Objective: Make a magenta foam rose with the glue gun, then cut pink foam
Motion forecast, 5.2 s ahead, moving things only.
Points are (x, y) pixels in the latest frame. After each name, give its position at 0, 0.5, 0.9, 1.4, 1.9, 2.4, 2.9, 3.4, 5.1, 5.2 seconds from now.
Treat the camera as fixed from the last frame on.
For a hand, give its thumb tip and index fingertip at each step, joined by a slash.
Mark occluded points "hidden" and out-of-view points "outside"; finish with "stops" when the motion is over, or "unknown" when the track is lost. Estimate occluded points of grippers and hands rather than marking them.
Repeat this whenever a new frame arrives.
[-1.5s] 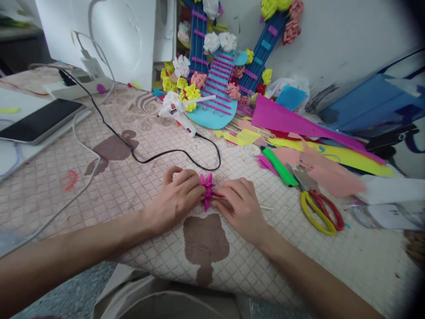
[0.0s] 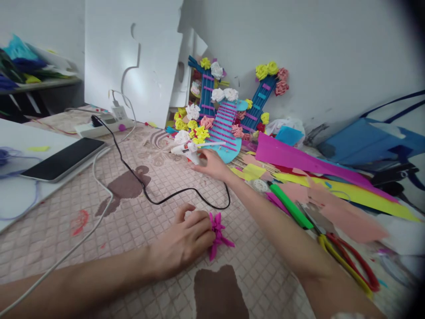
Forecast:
white hot glue gun: (190, 150) (234, 158) (275, 226) (262, 231) (258, 232) (259, 233) (264, 237) (271, 236) (287, 219) (291, 212)
thin wooden skewer: (261, 225) (258, 211) stops
left hand: (214, 240)/(213, 244) (213, 238)/(215, 239) (214, 238)/(218, 238) (213, 236)/(217, 237) (212, 235)/(217, 237) (212, 235)/(217, 237) (214, 234)/(218, 236) (216, 232)/(215, 235) (211, 233)/(218, 217) (211, 233)/(218, 218)
right hand: (192, 169)/(195, 156) (227, 172)/(226, 168) (269, 242)/(271, 240) (263, 246)/(268, 247) (261, 245)/(268, 246) (260, 244)/(271, 247) (265, 251)/(266, 247) (270, 252)/(270, 246) (283, 235)/(283, 231) (284, 226)/(282, 223)

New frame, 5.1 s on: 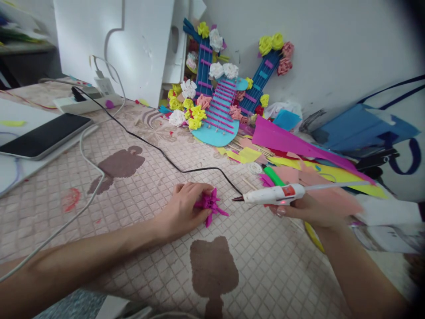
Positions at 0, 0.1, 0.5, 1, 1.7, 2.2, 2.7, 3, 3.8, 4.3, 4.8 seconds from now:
white hot glue gun: (279, 194) (283, 187) (239, 146) (180, 126) (151, 132) (158, 135) (160, 136) (160, 136) (160, 136) (160, 136) (157, 132)
left hand: (206, 209)/(213, 194) (206, 209)/(213, 195) (208, 213)/(213, 198) (208, 218)/(214, 200) (207, 221)/(213, 202) (208, 221)/(213, 202) (212, 214)/(212, 200) (210, 204)/(211, 200) (211, 199)/(208, 202) (211, 200)/(209, 200) (211, 219)/(212, 198)
right hand: (273, 210)/(273, 207) (275, 201)/(273, 200) (235, 159)/(233, 156) (181, 140)/(180, 135) (158, 141)/(158, 145) (171, 135)/(169, 135) (167, 128)/(165, 129) (155, 123)/(156, 120) (147, 104)/(144, 98) (155, 101)/(150, 104) (170, 151)/(165, 146)

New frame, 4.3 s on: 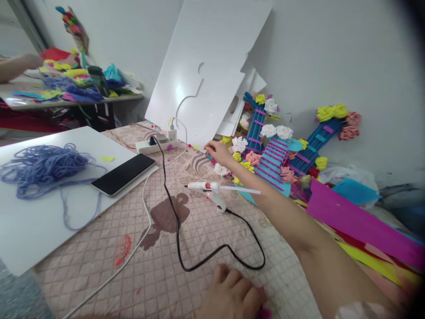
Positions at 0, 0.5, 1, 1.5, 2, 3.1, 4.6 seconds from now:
white hot glue gun: (210, 189) (210, 187) (221, 174) stops
magenta foam flower: (264, 311) (265, 318) outside (263, 315) (262, 306) (259, 302) (272, 300)
left hand: (262, 301)/(259, 298) outside/(267, 301) outside/(268, 303) (261, 305)/(262, 294) outside/(266, 292) (258, 315)/(261, 289) (260, 295)/(267, 275)
right hand: (209, 151)/(204, 152) (218, 209)/(212, 200) (223, 192)/(223, 192) (225, 189)/(224, 187) (238, 197)/(237, 189) unknown

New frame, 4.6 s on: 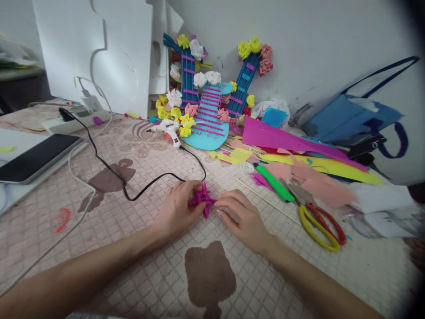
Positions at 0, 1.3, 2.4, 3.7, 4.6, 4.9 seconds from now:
white hot glue gun: (169, 129) (164, 127) (151, 134) stops
right hand: (222, 209)/(215, 207) (165, 140)/(170, 138) (193, 129)/(193, 128) (250, 103)/(254, 108) (205, 123)/(206, 118) (216, 127)/(216, 130)

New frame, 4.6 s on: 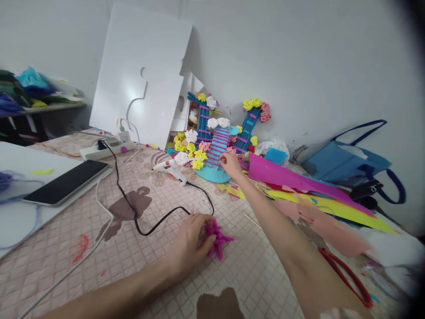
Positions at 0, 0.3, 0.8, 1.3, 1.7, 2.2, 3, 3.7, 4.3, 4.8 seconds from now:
left hand: (210, 236)/(215, 226) (209, 235)/(214, 225) (208, 229)/(212, 222) (207, 226)/(210, 219) (205, 225)/(209, 218) (203, 223)/(207, 216) (230, 219)/(232, 196) (208, 185)/(210, 169) (204, 241)/(204, 237) (209, 243)/(207, 241)
right hand: (217, 158)/(218, 153) (227, 163)/(226, 166) (247, 193)/(245, 188) (252, 194)/(253, 195) (253, 195)/(251, 194) (249, 201)/(245, 187) (243, 205)/(230, 213) (256, 195)/(255, 179) (240, 231)/(236, 230) (273, 220)/(275, 223)

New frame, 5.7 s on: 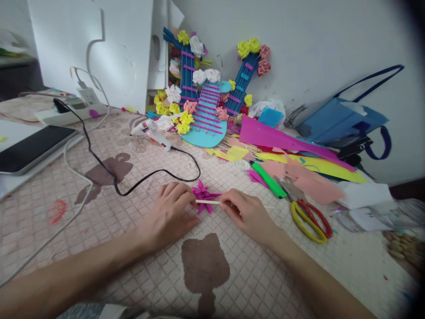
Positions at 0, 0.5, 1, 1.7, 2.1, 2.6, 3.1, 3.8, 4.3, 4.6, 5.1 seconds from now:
thin wooden skewer: (220, 203) (220, 207) (223, 206) (236, 208) (236, 207) (236, 207) (248, 210) (247, 212) (247, 210) stops
left hand: (197, 215)/(195, 207) (201, 213)/(196, 206) (192, 205)/(195, 206) (202, 212)/(204, 206) (204, 209)/(206, 207) (203, 207)/(204, 210) stops
right hand: (223, 205)/(221, 208) (213, 214)/(216, 210) (220, 207)/(219, 208) (218, 210)/(218, 210) (216, 209)/(217, 210) (215, 210)/(216, 211) (207, 210)/(209, 210) (206, 210)/(206, 211) (209, 210)/(204, 207) (210, 211)/(204, 212) (209, 208)/(205, 212)

